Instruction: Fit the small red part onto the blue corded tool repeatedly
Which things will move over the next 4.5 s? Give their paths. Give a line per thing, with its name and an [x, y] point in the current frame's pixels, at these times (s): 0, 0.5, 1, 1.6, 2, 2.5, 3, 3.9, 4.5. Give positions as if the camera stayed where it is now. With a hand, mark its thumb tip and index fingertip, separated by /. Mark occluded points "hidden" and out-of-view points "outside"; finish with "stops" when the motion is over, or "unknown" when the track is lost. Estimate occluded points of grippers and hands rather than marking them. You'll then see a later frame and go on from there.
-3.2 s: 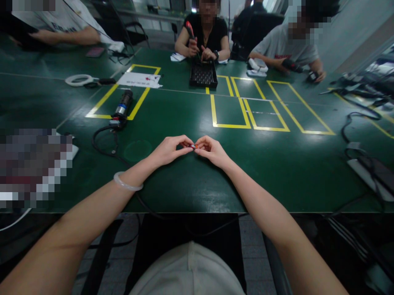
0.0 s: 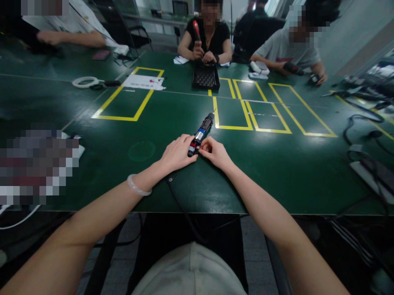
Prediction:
blue and black corded electric screwdriver: [200, 134] [201, 134] [191, 130] [128, 109] stops
small red part: [199, 147] [197, 148] [186, 143] [126, 124] [126, 123] [168, 129] [196, 151] stops
left hand: [196, 155]/[195, 139] [200, 151]/[196, 136] [187, 145]/[185, 129] [132, 125]/[122, 116] [130, 123]/[121, 120] [167, 125]/[168, 123] [197, 153]/[202, 138] [197, 150]/[197, 148] [198, 152]/[198, 146]

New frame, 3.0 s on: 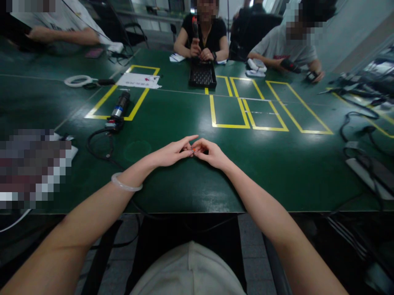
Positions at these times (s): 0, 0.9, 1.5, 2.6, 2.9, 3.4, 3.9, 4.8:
blue and black corded electric screwdriver: [119, 111] [119, 111] [119, 111] [119, 111] [119, 111] [120, 109] [141, 113] [195, 131]
left hand: [193, 152]/[199, 137] [193, 149]/[193, 147] [194, 151]/[195, 145] [193, 150]/[191, 148] [189, 142]/[189, 139] [132, 126]/[110, 119] [148, 132]/[140, 121] [193, 152]/[192, 135]

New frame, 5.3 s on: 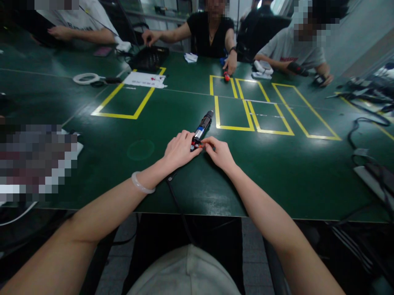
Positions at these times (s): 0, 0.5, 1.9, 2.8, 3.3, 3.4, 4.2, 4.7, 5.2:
blue and black corded electric screwdriver: [201, 131] [180, 121] [119, 107] [119, 107] [119, 107] [119, 107] [119, 107] [119, 107] [134, 109]
small red part: [199, 145] [175, 134] [125, 108] [195, 149] stops
left hand: [200, 148]/[194, 137] [179, 137]/[173, 124] [127, 111]/[126, 109] [194, 153]/[195, 147] [194, 154]/[197, 147] [194, 152]/[196, 149] [194, 148]/[195, 148] [128, 126]/[108, 116] [143, 129]/[132, 118]
right hand: [206, 145]/[200, 144] [204, 148]/[200, 147] [202, 150]/[199, 151] [196, 152]/[197, 148] [197, 149]/[198, 149] [197, 149]/[198, 149] [196, 151]/[197, 148] stops

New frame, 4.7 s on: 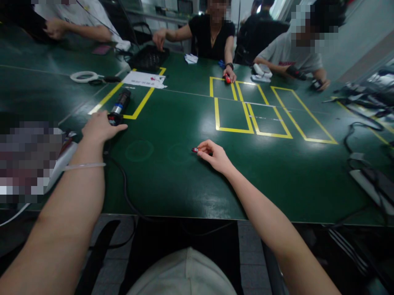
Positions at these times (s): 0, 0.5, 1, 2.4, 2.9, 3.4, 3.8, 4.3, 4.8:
blue and black corded electric screwdriver: [119, 108] [135, 110] [192, 131] [184, 127] [121, 109] [115, 107] stops
small red part: [195, 150] [194, 151] [198, 148] [177, 139] [119, 122] [114, 119] [160, 127] [196, 154] [196, 151]
left hand: [127, 126]/[108, 116] [143, 129]/[131, 118] [188, 150]/[184, 135] [182, 141]/[177, 127] [126, 124]/[112, 115] [119, 122]/[109, 116] [159, 121]/[163, 121] [198, 151]/[200, 146] [197, 152]/[192, 153]
right hand: [198, 153]/[199, 150] [197, 155]/[198, 152] [201, 151]/[203, 149] [204, 151]/[202, 150] [203, 151]/[201, 151] [203, 151]/[201, 151] [202, 151]/[200, 151] [192, 159]/[195, 154] [197, 154]/[199, 149]

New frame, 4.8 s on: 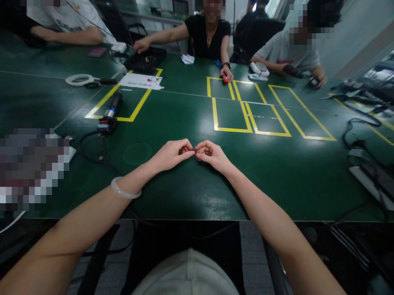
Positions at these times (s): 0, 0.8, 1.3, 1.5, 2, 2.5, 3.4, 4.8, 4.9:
blue and black corded electric screwdriver: [111, 112] [111, 112] [111, 112] [118, 113] [133, 114] [189, 133] [197, 136] [124, 109] [120, 109]
small red part: [195, 152] [192, 152] [193, 150] [195, 150] [196, 150] [196, 148] [195, 150] [119, 124] [115, 123]
left hand: [196, 154]/[191, 154] [194, 150]/[189, 157] [126, 123]/[107, 112] unknown

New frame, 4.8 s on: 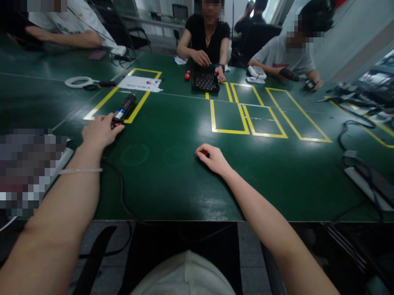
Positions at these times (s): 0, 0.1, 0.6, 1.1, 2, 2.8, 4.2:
blue and black corded electric screwdriver: [122, 111] [118, 112] [118, 111] [119, 112] [119, 112] [121, 113] [193, 139]
small red part: [118, 125] [114, 125] [117, 125] [118, 115] [190, 155] [190, 156] [192, 152]
left hand: [125, 124]/[115, 116] [122, 124]/[111, 117] [122, 126]/[113, 123] [124, 119]/[120, 118] [188, 155]/[188, 149] [132, 130]/[118, 123] [191, 158]/[191, 143]
right hand: [198, 154]/[197, 156] [198, 154]/[197, 156] [198, 154]/[197, 157] [197, 155]/[196, 157] [192, 158]/[192, 155] [193, 158]/[193, 155] [194, 154]/[194, 155]

